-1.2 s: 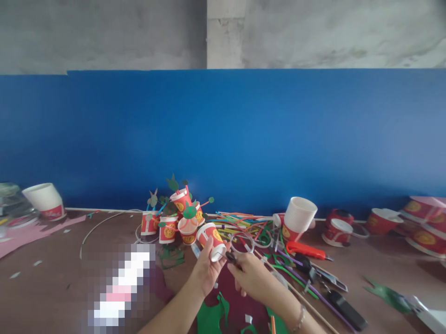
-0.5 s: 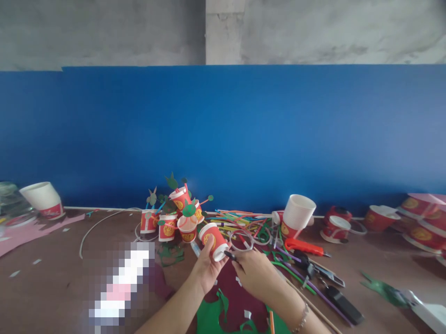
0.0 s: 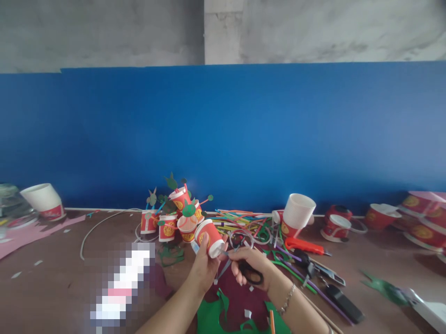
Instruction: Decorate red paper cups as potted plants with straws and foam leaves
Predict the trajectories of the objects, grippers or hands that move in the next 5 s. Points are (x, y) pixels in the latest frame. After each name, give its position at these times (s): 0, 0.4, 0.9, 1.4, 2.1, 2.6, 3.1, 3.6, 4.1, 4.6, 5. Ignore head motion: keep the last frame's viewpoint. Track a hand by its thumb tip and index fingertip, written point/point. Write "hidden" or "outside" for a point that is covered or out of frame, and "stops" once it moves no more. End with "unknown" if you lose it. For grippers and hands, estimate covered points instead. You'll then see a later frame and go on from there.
red paper cup: (210, 238) (212, 241) (211, 240) (209, 238) (212, 241) (207, 237) (207, 237) (209, 236) (220, 244) (222, 250) (220, 253)
black-handled scissors: (238, 261) (229, 257) (227, 258) (234, 260) (231, 254) (234, 263) (235, 270) (241, 250) (242, 311) (243, 293) (243, 293)
left hand: (209, 233)/(216, 234) (213, 235)/(219, 239) (211, 233)/(218, 238) (206, 232)/(214, 232) (213, 235)/(218, 237) (204, 232)/(212, 232) (204, 234)/(218, 240) (209, 233)/(212, 231) (230, 252)/(214, 231) (229, 256)/(225, 241) (222, 258)/(221, 242)
right hand: (228, 254)/(224, 264) (239, 260)/(230, 261) (237, 255)/(227, 255) (227, 261)/(230, 272) (234, 262)/(239, 274) (226, 257)/(223, 263) (224, 257)/(220, 256) (242, 268)/(239, 273) (247, 301)/(234, 294) (250, 234)/(247, 239) (242, 225)/(238, 226)

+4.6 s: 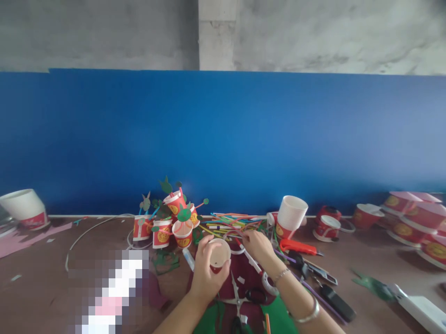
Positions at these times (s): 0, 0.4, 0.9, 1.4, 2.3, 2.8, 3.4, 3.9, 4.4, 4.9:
bunch of orange and pink straws: hidden hidden hidden (225, 204) (224, 227) (229, 249) (239, 289) (243, 299) (238, 298) (238, 297)
left hand: (225, 260)/(221, 245) (218, 263)/(217, 246) (215, 264)/(218, 252) (214, 262)/(217, 251) (210, 254)/(212, 240) unknown
right hand: (246, 237)/(243, 243) (237, 229)/(234, 229) (235, 214)/(232, 213) (230, 204)/(228, 204) (227, 227)/(223, 231) (231, 230)/(223, 231) (245, 206)/(239, 205) (251, 236)/(246, 245) (240, 258)/(232, 262) (236, 259)/(237, 268)

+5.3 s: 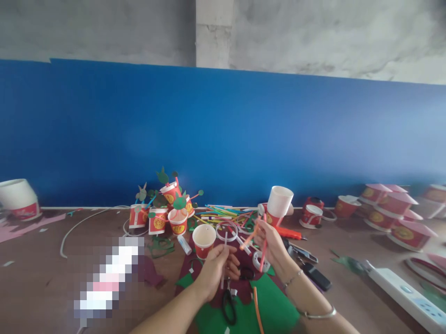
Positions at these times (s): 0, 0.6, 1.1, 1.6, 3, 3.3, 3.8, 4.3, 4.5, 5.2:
bunch of orange and pink straws: (225, 259) (226, 263) (223, 272) (222, 269) (229, 281) stops
left hand: (231, 246)/(234, 252) (225, 241)/(229, 247) (232, 245)/(230, 254) (232, 246)/(228, 250) (235, 251)/(239, 262) (232, 250)/(236, 260) stops
right hand: (253, 219)/(259, 229) (226, 286)/(218, 286) (245, 226)/(237, 235) (244, 227)/(237, 235) (228, 239)/(224, 249) (235, 235)/(224, 239) (231, 238)/(223, 242) (230, 239)/(223, 241) (226, 243)/(223, 250) (233, 233)/(226, 241)

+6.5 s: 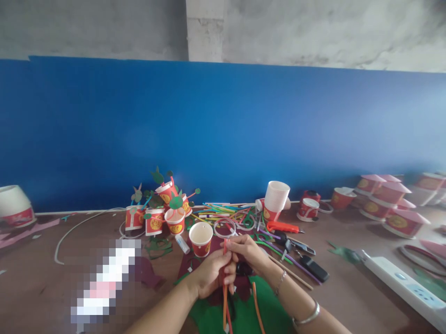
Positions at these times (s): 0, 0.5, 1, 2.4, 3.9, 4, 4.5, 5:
bunch of orange and pink straws: (226, 281) (227, 281) (222, 278) (219, 277) (216, 266) stops
white tape roll: (262, 255) (262, 255) (262, 255) (256, 256) (229, 242) stops
long orange straw: (257, 309) (257, 309) (263, 318) hidden hidden hidden hidden hidden
left hand: (233, 250)/(235, 259) (232, 246)/(237, 257) (229, 244)/(228, 252) (231, 245)/(229, 254) (231, 239)/(227, 235) (231, 240)/(229, 237) (228, 238)/(227, 234) (224, 238)/(223, 237)
right hand: (224, 243)/(225, 254) (224, 240)/(226, 253) (257, 294)/(267, 295) (260, 257)/(264, 261) (232, 238)/(232, 249) (232, 240)/(233, 251) (233, 241)/(236, 248) (234, 246)/(231, 249)

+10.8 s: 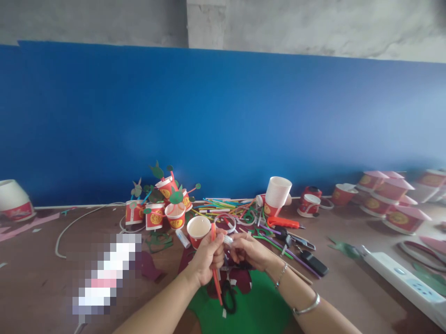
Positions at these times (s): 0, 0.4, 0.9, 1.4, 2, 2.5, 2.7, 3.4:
bunch of orange and pink straws: (215, 264) (216, 265) (216, 267) (222, 277) (224, 279) stops
white tape roll: (228, 240) (229, 241) (228, 234) (238, 243) (235, 246) stops
left hand: (224, 234)/(223, 235) (225, 234)/(224, 236) (226, 233)/(221, 238) (238, 245)/(232, 247) (235, 251)/(227, 257) (236, 252)/(226, 262) (234, 250)/(225, 262) (236, 257)/(230, 258)
right hand: (231, 245)/(229, 249) (231, 243)/(231, 250) (231, 236)/(226, 227) (240, 221)/(234, 238) (232, 228)/(240, 245) stops

